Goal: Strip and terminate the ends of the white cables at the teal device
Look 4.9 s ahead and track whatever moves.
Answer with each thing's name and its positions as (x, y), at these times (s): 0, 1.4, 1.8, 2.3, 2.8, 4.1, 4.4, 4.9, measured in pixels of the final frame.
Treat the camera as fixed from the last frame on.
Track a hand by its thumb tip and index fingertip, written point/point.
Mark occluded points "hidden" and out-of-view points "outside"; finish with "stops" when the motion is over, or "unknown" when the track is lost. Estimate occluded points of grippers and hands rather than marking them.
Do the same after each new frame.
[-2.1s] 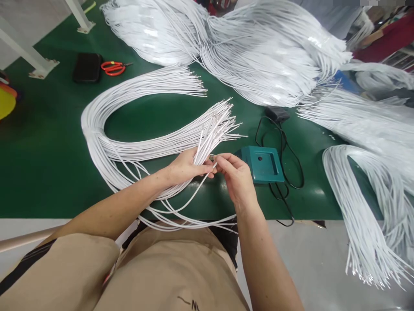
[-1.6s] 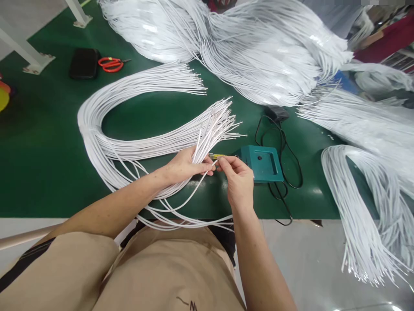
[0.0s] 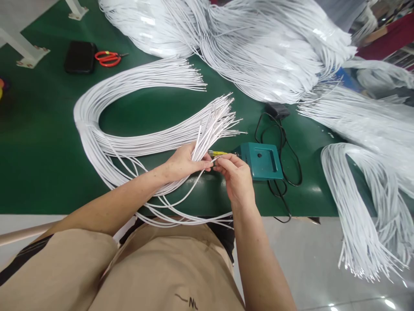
left hand: (213, 164)/(210, 162) (211, 161)/(213, 149) (207, 158)/(209, 148) (207, 159)/(208, 151) (213, 161)/(212, 145) (214, 161)/(208, 157) (213, 161)/(205, 156) (215, 165)/(212, 161)
right hand: (217, 160)/(217, 161) (226, 156)/(224, 156) (228, 152)/(225, 153) (240, 148)/(242, 136) (223, 150)/(216, 152) (213, 148)/(216, 152) (216, 147)/(213, 150) (218, 140)/(214, 152)

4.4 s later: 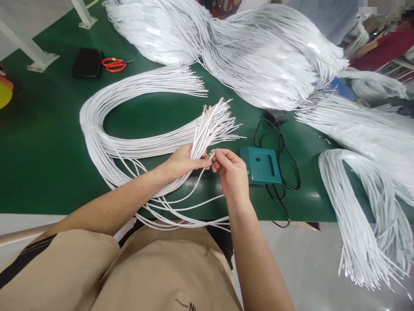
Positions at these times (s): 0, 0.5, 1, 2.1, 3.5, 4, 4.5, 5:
bundle of white cables: (197, 149) (200, 152) (198, 152) (199, 150) (196, 145) (196, 144) (197, 147) (208, 147)
left hand: (213, 164)/(205, 158) (215, 167)/(212, 163) (213, 165)/(209, 165) (208, 161)/(210, 150) (210, 157)/(210, 150) (211, 152)/(207, 155) (214, 160)/(206, 157) (224, 164)/(213, 162)
right hand: (216, 150)/(213, 153) (218, 144)/(214, 155) (222, 151)/(217, 154) (225, 159)/(224, 159) (191, 205)/(197, 215) (218, 145)/(221, 151) (238, 143)/(232, 149) (225, 156)/(223, 160)

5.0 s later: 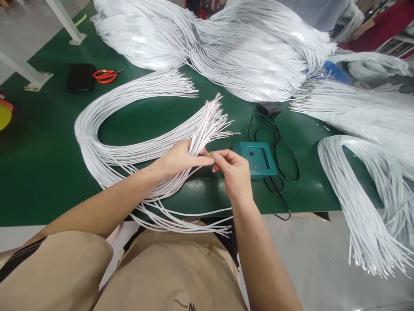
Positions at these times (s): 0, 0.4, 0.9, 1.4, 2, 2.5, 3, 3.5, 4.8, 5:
left hand: (214, 161)/(204, 160) (213, 162)/(205, 164) (210, 160)/(205, 161) (208, 160)/(211, 150) (204, 158)/(206, 147) (203, 160)/(205, 149) (203, 160)/(205, 148) (202, 162)/(206, 152) (201, 160)/(202, 150) (201, 161)/(201, 151)

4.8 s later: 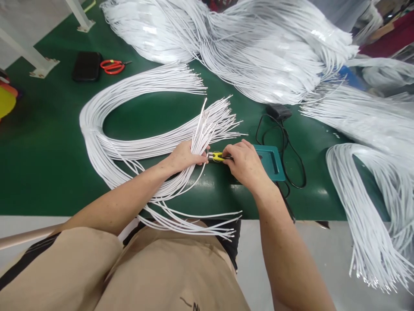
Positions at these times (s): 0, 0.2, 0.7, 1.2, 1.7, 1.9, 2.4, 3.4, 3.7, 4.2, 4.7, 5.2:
left hand: (207, 161)/(209, 150) (207, 162)/(208, 151) (206, 161)/(206, 151) (210, 154)/(209, 149) (215, 160)/(210, 155) (217, 159)/(210, 157) (218, 159)/(209, 158) (214, 160)/(211, 159) (214, 160)/(210, 158) (216, 165)/(221, 149) (215, 160)/(215, 147) (213, 159)/(210, 147)
right hand: (228, 158)/(224, 158) (228, 155)/(223, 157) (241, 151)/(243, 140) (185, 199)/(189, 207) (220, 146)/(221, 151) (222, 146)/(220, 153) (229, 138)/(220, 147) (224, 156)/(223, 155) (226, 151)/(222, 148) (222, 153)/(219, 154) (220, 155)/(216, 155) (225, 151)/(220, 149)

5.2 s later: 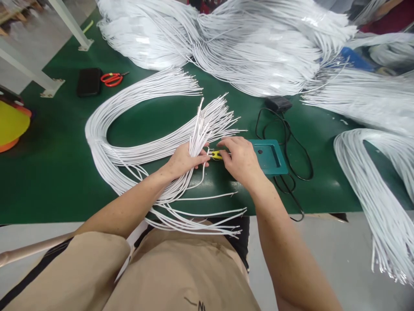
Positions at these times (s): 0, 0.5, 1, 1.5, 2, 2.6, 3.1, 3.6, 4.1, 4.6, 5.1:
left hand: (211, 158)/(208, 147) (211, 158)/(209, 147) (210, 160)/(209, 148) (208, 161)/(208, 151) (207, 158)/(206, 146) (211, 157)/(210, 151) (213, 160)/(205, 157) (213, 159)/(204, 154) (212, 160)/(204, 155) (213, 161)/(215, 149) (210, 159)/(210, 148)
right hand: (223, 149)/(218, 148) (215, 146)/(213, 147) (227, 156)/(221, 151) (226, 152)/(221, 150) (222, 156)/(220, 150) (189, 207)/(194, 217) (212, 147)/(215, 152) (213, 149)/(211, 152) (214, 144)/(217, 158) (214, 152)/(213, 155) (225, 153)/(222, 151)

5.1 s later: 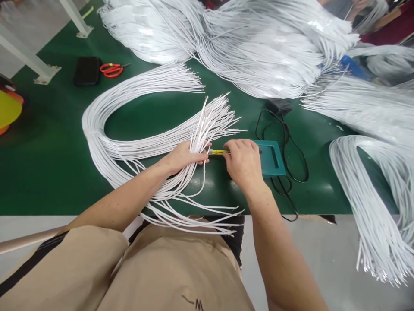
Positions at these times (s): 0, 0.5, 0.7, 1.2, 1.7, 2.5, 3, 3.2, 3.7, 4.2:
left hand: (211, 157)/(211, 147) (209, 158)/(208, 148) (209, 160)/(208, 150) (207, 157)/(206, 146) (210, 151)/(209, 148) (215, 156)/(207, 153) (217, 158)/(211, 159) (216, 157)/(211, 157) (216, 157)/(208, 152) (214, 156)/(216, 144)
right hand: (225, 152)/(223, 150) (229, 153)/(224, 153) (227, 153)/(224, 152) (230, 150)/(230, 141) (191, 201)/(194, 205) (216, 144)/(219, 152) (218, 138)/(215, 151) (222, 142)/(217, 151) (219, 150)/(217, 153) (216, 153)/(213, 159)

